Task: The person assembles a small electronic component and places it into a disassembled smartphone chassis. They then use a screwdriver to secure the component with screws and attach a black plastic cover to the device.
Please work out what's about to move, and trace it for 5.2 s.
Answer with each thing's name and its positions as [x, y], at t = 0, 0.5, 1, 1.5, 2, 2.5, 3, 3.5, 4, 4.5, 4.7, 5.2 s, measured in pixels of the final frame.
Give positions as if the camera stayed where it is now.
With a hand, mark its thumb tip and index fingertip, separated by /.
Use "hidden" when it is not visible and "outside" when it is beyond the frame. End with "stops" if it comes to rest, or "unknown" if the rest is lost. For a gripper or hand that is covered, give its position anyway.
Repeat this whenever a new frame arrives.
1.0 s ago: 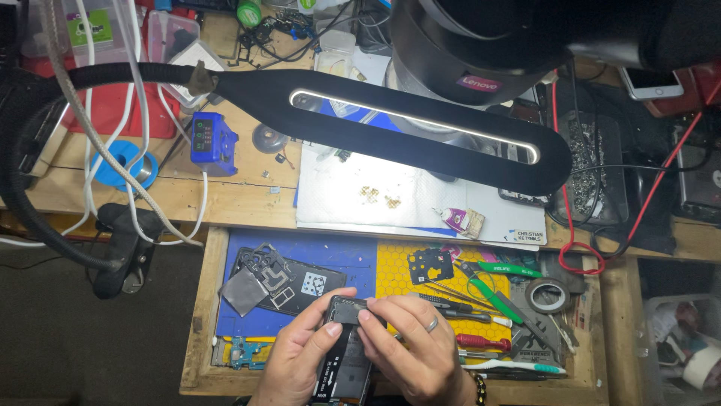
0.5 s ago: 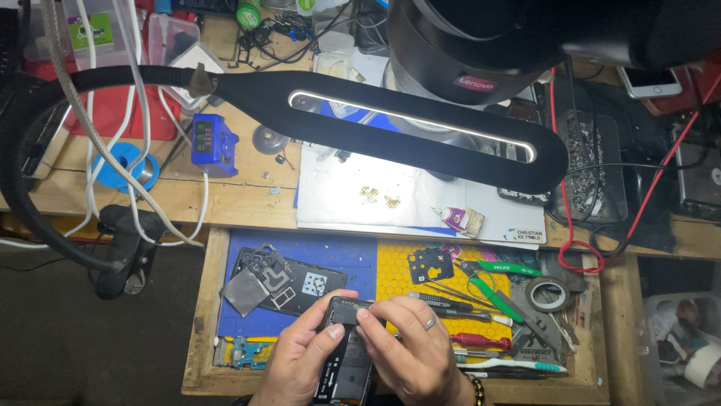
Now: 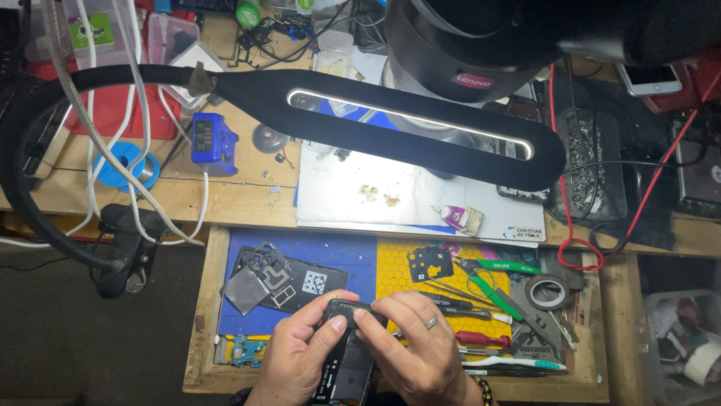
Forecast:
disassembled smartphone chassis: [345, 365] [345, 366] [347, 367] [348, 368] [344, 368] [340, 364] [339, 363] [344, 364] [348, 361] [350, 358] [349, 357] [328, 340]
left hand: [342, 320]/[356, 301] [341, 318]/[354, 301] [343, 309]/[357, 304] [336, 308]/[348, 313] [334, 310]/[345, 315] [328, 303]/[340, 320] [330, 302]/[342, 314] [351, 317]/[355, 308] [348, 325]/[357, 296] [336, 310]/[353, 304] [337, 307]/[349, 309] [300, 313]/[332, 293]
right hand: [362, 331]/[362, 311] [362, 335]/[357, 308] [373, 331]/[360, 305] [366, 322]/[364, 305] [370, 300]/[359, 303] [380, 312]/[366, 308] [375, 309]/[366, 304] [367, 316]/[363, 311] [365, 307]/[364, 310] [366, 301]/[363, 303] [365, 302]/[363, 304] [384, 284]/[373, 287]

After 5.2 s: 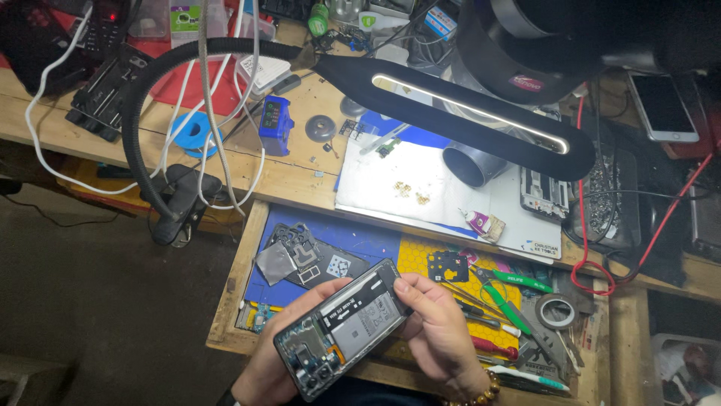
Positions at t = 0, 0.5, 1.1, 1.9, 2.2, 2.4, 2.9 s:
disassembled smartphone chassis: [342, 329] [330, 276] [346, 271] [357, 284] [321, 278] [304, 281] [300, 284]
left hand: [321, 298]/[351, 286] [364, 326]/[363, 293] [369, 306]/[359, 276] [372, 326]/[367, 287] [342, 313]/[336, 282] [319, 302]/[318, 277] [313, 300]/[314, 278]
right hand: [402, 285]/[390, 286] [378, 317]/[367, 301] [381, 318]/[380, 308] [389, 282]/[383, 298] [432, 279]/[428, 270] [455, 284]/[455, 275] [472, 287]/[471, 268]

